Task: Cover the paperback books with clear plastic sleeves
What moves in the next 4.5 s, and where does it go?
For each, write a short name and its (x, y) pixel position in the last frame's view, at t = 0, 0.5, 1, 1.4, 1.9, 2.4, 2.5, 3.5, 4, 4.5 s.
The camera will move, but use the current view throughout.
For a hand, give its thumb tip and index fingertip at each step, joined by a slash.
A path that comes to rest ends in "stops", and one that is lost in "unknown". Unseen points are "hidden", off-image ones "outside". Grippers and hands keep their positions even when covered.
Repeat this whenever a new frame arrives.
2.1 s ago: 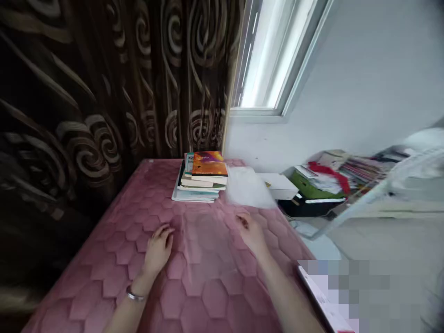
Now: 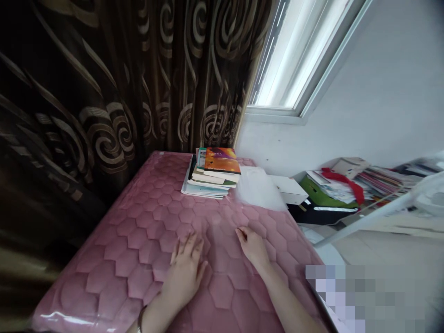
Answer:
orange and purple paperback book: (222, 161) (222, 161) (222, 159) (223, 162) (224, 231) (223, 237) (223, 238) stops
clear plastic book sleeve: (203, 246) (198, 235) stops
left hand: (197, 259)/(201, 241) (205, 264)/(211, 242) (206, 265)/(211, 243) (206, 265)/(211, 243) (208, 265)/(206, 240) (200, 276)/(200, 240) (200, 276)/(200, 240) (198, 274)/(203, 241) stops
right hand: (238, 230)/(236, 235) (243, 184)/(244, 188) (231, 159)/(234, 161) (234, 166)/(234, 167) (245, 244)/(242, 245) (236, 249)/(237, 253) (236, 243)/(241, 253) (238, 240)/(238, 243) stops

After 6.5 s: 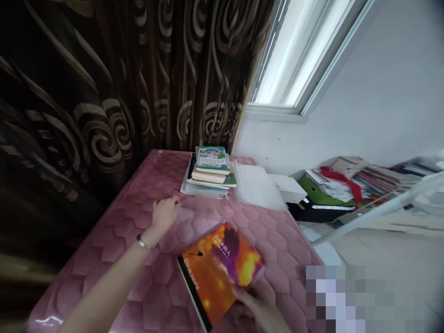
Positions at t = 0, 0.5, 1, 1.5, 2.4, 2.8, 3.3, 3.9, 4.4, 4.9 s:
orange and purple paperback book: (220, 273) (217, 271) (214, 270) (213, 269) (214, 267) (213, 269) (214, 268) (216, 268) (215, 261) (213, 261)
clear plastic book sleeve: (194, 232) (214, 229) (211, 229) (222, 229) (222, 229) (222, 229) (222, 229) (222, 229) (222, 229) hidden
left hand: (178, 205)/(178, 206) (199, 198)/(200, 198) (179, 216)/(182, 214) (187, 297)/(189, 260) (189, 302)/(194, 274) (188, 304)/(195, 278) (181, 296)/(192, 288) (184, 232)/(182, 236) (184, 220)/(182, 224) unknown

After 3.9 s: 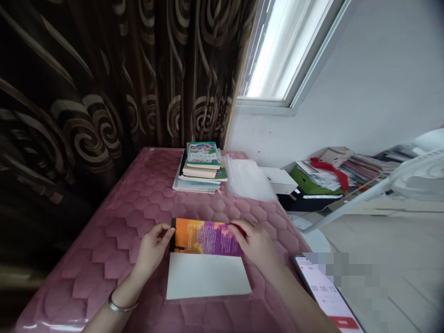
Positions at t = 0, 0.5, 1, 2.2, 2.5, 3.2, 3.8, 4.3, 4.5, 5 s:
orange and purple paperback book: (207, 262) (207, 255) stops
clear plastic book sleeve: (203, 212) (203, 212) hidden (190, 193) (195, 194) (200, 193) (203, 192) stops
left hand: (173, 229)/(172, 233) (175, 217)/(174, 221) unknown
right hand: (233, 226)/(229, 225) (194, 246)/(192, 221) (195, 244)/(192, 223) (200, 238)/(194, 222) (226, 216)/(231, 210) (224, 212)/(226, 215) (228, 211)/(228, 216) (230, 211)/(232, 215) (229, 212)/(233, 216) (231, 213)/(235, 218)

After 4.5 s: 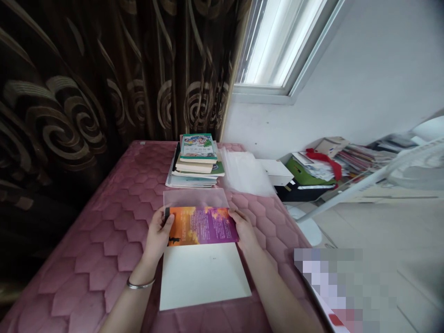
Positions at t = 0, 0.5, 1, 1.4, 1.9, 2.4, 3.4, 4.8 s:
left hand: (174, 214)/(171, 206) (174, 215)/(171, 206) (174, 216)/(172, 206) (174, 216)/(171, 206) (173, 215)/(171, 206) (173, 215)/(171, 206) (174, 216)/(172, 210) (173, 215)/(171, 223)

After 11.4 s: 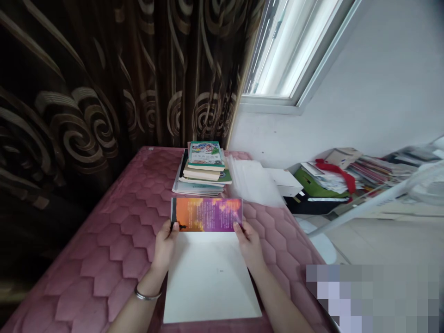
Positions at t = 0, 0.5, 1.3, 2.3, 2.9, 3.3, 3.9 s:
clear plastic book sleeve: (207, 205) (206, 204) (203, 206) (200, 207) (201, 212) (202, 213) (205, 214)
left hand: (179, 222)/(179, 226) (180, 221)/(179, 227) (182, 224)/(176, 212) (190, 225)/(190, 215) (191, 228)/(194, 219) (199, 222)/(198, 211) (202, 222)/(200, 208)

